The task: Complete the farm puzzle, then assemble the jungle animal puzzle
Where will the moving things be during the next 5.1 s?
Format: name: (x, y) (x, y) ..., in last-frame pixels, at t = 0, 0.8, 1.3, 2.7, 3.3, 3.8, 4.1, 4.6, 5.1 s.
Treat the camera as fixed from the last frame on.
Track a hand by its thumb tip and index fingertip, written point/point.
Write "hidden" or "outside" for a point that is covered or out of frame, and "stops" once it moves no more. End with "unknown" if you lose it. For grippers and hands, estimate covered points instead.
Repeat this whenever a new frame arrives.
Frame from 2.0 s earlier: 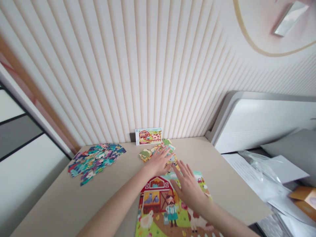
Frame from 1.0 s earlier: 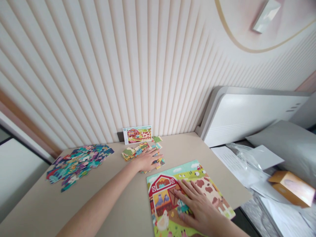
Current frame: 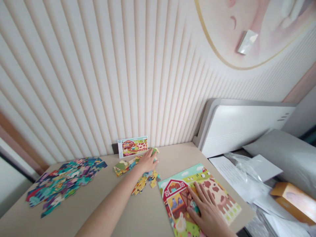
assembled farm puzzle: (197, 199) (200, 195) (196, 178) (183, 156) stops
pile of jungle puzzle pieces: (138, 171) (137, 172) (135, 176) (131, 181) (131, 181) (130, 182) (130, 183) (124, 193) (126, 199)
orange lion puzzle pieces: hidden hidden hidden (115, 183) (114, 182) (112, 186) (108, 197) (100, 223) outside
left hand: (158, 160)/(156, 152) (158, 163)/(157, 154) (157, 176)/(157, 165) (154, 181)/(156, 170) (154, 181)/(156, 171) (155, 181)/(157, 171) (144, 188)/(146, 174) (117, 196)/(121, 185) (120, 199)/(125, 186)
right hand: (189, 208)/(189, 187) (196, 200)/(194, 181) (189, 180)/(189, 167) (177, 157)/(179, 149) (177, 157)/(180, 150) (180, 153)/(182, 150) (169, 164)/(167, 159) (139, 189)/(141, 176) (139, 190)/(141, 177)

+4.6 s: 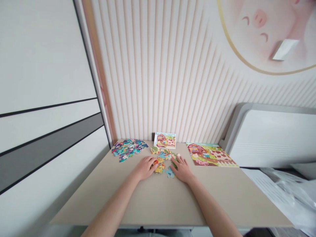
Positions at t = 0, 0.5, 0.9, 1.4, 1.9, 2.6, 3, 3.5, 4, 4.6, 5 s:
puzzle reference picture cards: (165, 140) (165, 140) (165, 140) (165, 140) (165, 140) (165, 140) (165, 146) (165, 146) (164, 161) (170, 156) (170, 156)
pile of jungle puzzle pieces: (162, 162) (164, 166) (166, 169) (167, 168) (165, 172) (166, 174) (166, 177) stops
green treetop puzzle piece: hidden hidden (176, 175) (189, 192) stops
orange lion puzzle pieces: (157, 166) (158, 171) (155, 187) stops
left hand: (157, 164)/(158, 160) (159, 167)/(160, 161) (156, 153)/(156, 148) (154, 160)/(159, 154) (158, 159)/(161, 155) (158, 159)/(162, 155) (155, 156)/(157, 150) (156, 156)/(154, 144) (154, 154)/(154, 148) (158, 155)/(157, 144) (158, 153)/(154, 143)
right hand: (171, 166)/(171, 159) (170, 167)/(171, 160) (174, 161)/(173, 158) (171, 149)/(169, 149) (166, 159)/(163, 155) (172, 150)/(172, 148) (173, 150)/(174, 144) (178, 149)/(177, 146) (177, 156)/(178, 158) (185, 151)/(186, 153) (183, 150)/(182, 149)

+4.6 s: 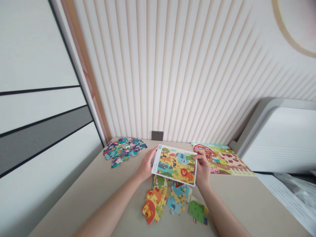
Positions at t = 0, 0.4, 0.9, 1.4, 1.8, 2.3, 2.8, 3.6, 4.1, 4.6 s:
puzzle reference picture cards: (175, 165) (175, 163) (169, 156) (170, 141) stops
left hand: (159, 161)/(157, 147) (160, 158)/(154, 144) (155, 153)/(155, 147) (153, 156)/(155, 152) (155, 160)/(158, 159) (155, 160)/(158, 160) (156, 160)/(159, 160) (157, 161)/(160, 161) (158, 188)/(163, 176) (158, 186)/(163, 175)
right hand: (193, 158)/(194, 160) (191, 156)/(188, 154) (180, 160)/(180, 158) (181, 143)/(181, 143) (178, 142)/(178, 141) (179, 141)/(181, 141) (183, 141)/(186, 138) (188, 177)/(185, 166) (184, 186)/(181, 174) (185, 188)/(182, 175)

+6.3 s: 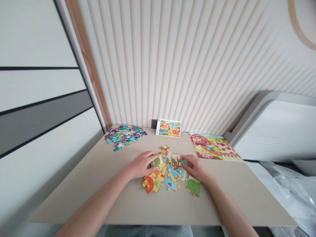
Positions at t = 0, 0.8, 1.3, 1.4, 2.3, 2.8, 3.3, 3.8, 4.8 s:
green treetop puzzle piece: (193, 187) (193, 187) (193, 187) (193, 187) (193, 187) (193, 186) (190, 178) (186, 147) (187, 148)
tree branch puzzle piece: (175, 162) (175, 161) (179, 157) (181, 155) (189, 156) (179, 166) stops
right hand: (183, 166)/(180, 157) (178, 169)/(177, 157) (184, 161)/(183, 150) (186, 160)/(185, 148) (193, 153)/(191, 151) (192, 187)/(189, 171) (196, 186)/(191, 169) (190, 152)/(184, 148) (184, 157)/(180, 155)

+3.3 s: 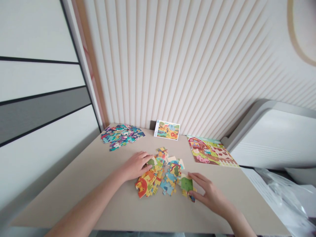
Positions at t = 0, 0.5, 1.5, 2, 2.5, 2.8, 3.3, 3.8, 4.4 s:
green treetop puzzle piece: (187, 183) (183, 151) stops
green and cream puzzle piece: (152, 162) (152, 162) (150, 161) (150, 162) (149, 152) (148, 149) (150, 148) (149, 148) (145, 150)
left hand: (151, 165)/(155, 158) (151, 165)/(155, 157) (151, 166)/(154, 156) (150, 158)/(152, 156) (145, 152)/(148, 146) (146, 154)/(147, 143) (147, 155)/(148, 144) (146, 155)/(148, 144) (142, 154)/(143, 146)
right hand: (192, 191)/(188, 173) (187, 155)/(181, 151) (181, 161)/(177, 159) (178, 175)/(175, 165) (179, 172)/(176, 160) stops

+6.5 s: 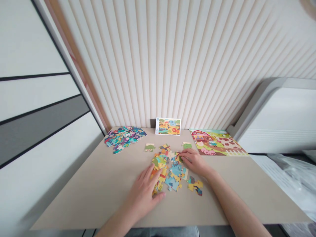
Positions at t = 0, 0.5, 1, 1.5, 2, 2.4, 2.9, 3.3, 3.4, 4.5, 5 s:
tree branch puzzle piece: (179, 157) (179, 157) (179, 159) (181, 158) (181, 158) (181, 158) (181, 158) (181, 158) (181, 158) (194, 162) (202, 161)
orange lion puzzle pieces: (155, 178) (134, 175) (124, 173) (128, 194) (121, 191) (122, 189) (118, 185) stops
yellow-green puzzle pieces: (159, 161) (159, 161) (159, 161) (156, 168) (193, 174) (217, 178) (222, 183) stops
yellow and blue puzzle piece: (196, 186) (196, 186) (196, 186) (196, 186) (196, 186) (196, 186) (194, 187) (221, 177) stops
teal puzzle piece: hidden hidden hidden hidden (158, 172) (158, 172) (158, 172) (162, 171) (160, 171) (143, 172) hidden
left hand: (162, 192)/(162, 169) (137, 180)/(142, 169) (129, 178)/(128, 161) (136, 206)/(145, 185) (129, 203)/(144, 188) (133, 191)/(140, 178) (142, 189)/(145, 171) (166, 180)/(166, 168) (161, 180)/(163, 170) (141, 174)/(146, 162) (160, 169)/(162, 156)
right hand: (183, 158)/(178, 156) (183, 157)/(178, 157) (180, 158)/(176, 156) (158, 176)/(155, 168) (198, 180)/(195, 170) (224, 184)/(224, 175) (197, 194)/(193, 181) (220, 180)/(221, 171) (216, 178)/(217, 169) (191, 166)/(189, 158) (174, 161)/(174, 153)

